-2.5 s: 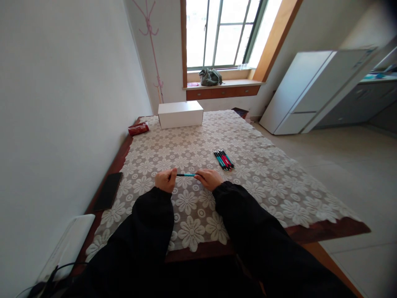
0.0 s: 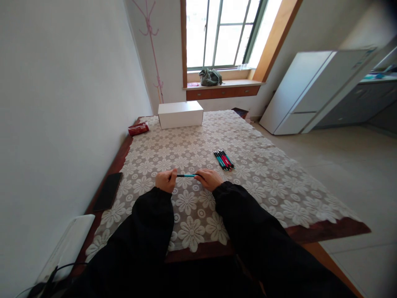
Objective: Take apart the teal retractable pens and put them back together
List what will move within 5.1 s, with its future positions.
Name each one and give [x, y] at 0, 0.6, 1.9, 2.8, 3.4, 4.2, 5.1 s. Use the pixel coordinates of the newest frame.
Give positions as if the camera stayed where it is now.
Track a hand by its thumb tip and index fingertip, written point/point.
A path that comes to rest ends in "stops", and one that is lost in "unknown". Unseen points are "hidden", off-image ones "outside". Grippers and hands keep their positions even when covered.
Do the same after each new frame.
teal retractable pen: [188, 175] [188, 176] [190, 173] [208, 159] [214, 160] [213, 160] hidden
bunch of teal, red and black pens: [224, 160] [224, 160] [224, 160] [224, 160] [224, 160] [221, 157] [214, 162]
left hand: [175, 171]/[171, 183] [176, 170]/[172, 182] [177, 169]/[177, 174] [177, 171]/[175, 167] [178, 173]/[178, 170] [180, 174]/[180, 173] [181, 175]/[181, 175]
right hand: [195, 177]/[195, 179] [195, 177]/[195, 178] [194, 178]/[193, 175] [211, 167]/[211, 164] [215, 166]/[222, 161] [218, 166]/[219, 157] [217, 168]/[217, 156]

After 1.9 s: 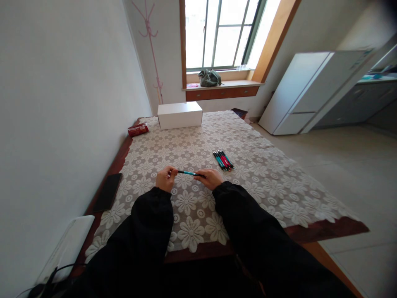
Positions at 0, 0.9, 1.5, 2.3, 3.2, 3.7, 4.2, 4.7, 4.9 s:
teal retractable pen: [189, 173] [207, 159] [213, 161] [212, 160] hidden hidden hidden hidden hidden
bunch of teal, red and black pens: [223, 161] [223, 161] [223, 161] [220, 157] [213, 162] [213, 164] [206, 169] [203, 169] [201, 170]
left hand: [177, 169]/[176, 174] [176, 172]/[174, 167] [177, 174]/[177, 171] [179, 175]/[179, 173] [180, 176]/[180, 175] stops
right hand: [194, 178]/[193, 176] [210, 167]/[211, 164] [215, 166]/[221, 161] [217, 166]/[218, 157] [216, 168]/[216, 156] [214, 170]/[213, 167] [198, 171]/[199, 170] [195, 175]/[195, 171] [194, 176]/[194, 173]

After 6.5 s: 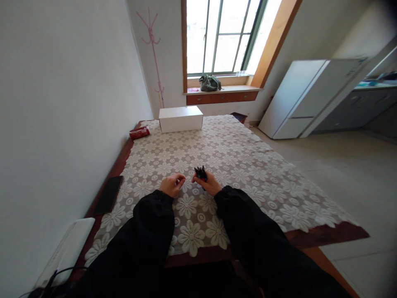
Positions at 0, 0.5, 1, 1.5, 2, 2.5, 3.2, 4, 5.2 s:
bunch of teal, red and black pens: [202, 175] [200, 176] [204, 176] [204, 175] [203, 176] [203, 176] [204, 176] [204, 176] [193, 179]

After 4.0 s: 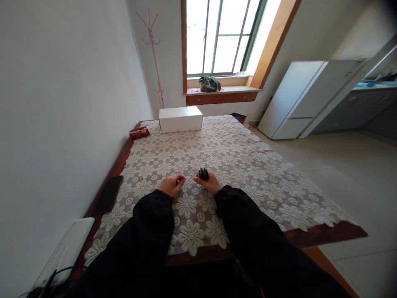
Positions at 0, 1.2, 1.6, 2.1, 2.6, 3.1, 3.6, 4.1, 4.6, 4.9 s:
bunch of teal, red and black pens: [204, 175] [193, 179] stops
right hand: [194, 179]/[198, 181] [194, 185]/[190, 177] stops

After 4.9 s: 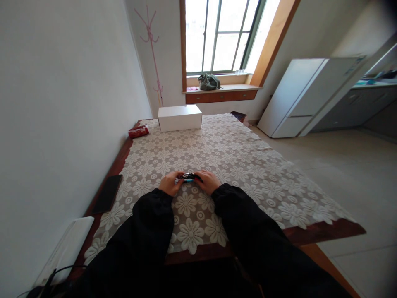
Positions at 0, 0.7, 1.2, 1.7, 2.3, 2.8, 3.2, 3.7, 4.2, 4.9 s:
bunch of teal, red and black pens: [190, 177] [195, 176] [222, 166] [226, 169] [226, 169] [229, 168] [224, 167] stops
teal retractable pen: hidden hidden hidden [212, 170] [192, 178] [185, 170] [187, 171] [194, 178] stops
left hand: [183, 181]/[185, 175] [180, 184]/[184, 175] [180, 181]/[183, 177] [183, 180]/[185, 178] [183, 175]/[181, 175] [175, 170]/[174, 170] [178, 172]/[176, 172] [185, 180]/[185, 178] [185, 183]/[187, 183] [185, 180]/[183, 186]
right hand: [194, 181]/[192, 176] [202, 179]/[197, 178] [224, 169]/[223, 159] [204, 167]/[201, 168] [192, 184]/[188, 176] [209, 171]/[210, 171] [206, 172]/[203, 164] [196, 181]/[196, 182] [194, 183]/[194, 184] [193, 184]/[192, 181]

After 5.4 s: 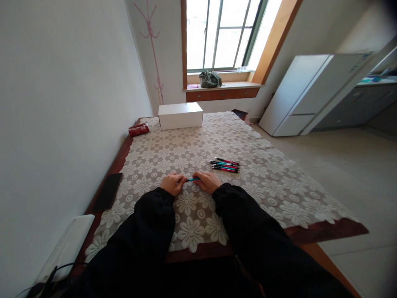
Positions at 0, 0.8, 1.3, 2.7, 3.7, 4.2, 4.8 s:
teal retractable pen: [193, 180] [193, 179] [196, 177] [198, 178] hidden hidden [207, 173]
left hand: [186, 180]/[185, 184] [186, 179]/[184, 187] [183, 180]/[186, 178] [187, 182]/[189, 180] [181, 179]/[185, 176] [180, 180]/[182, 177] [187, 181]/[186, 180]

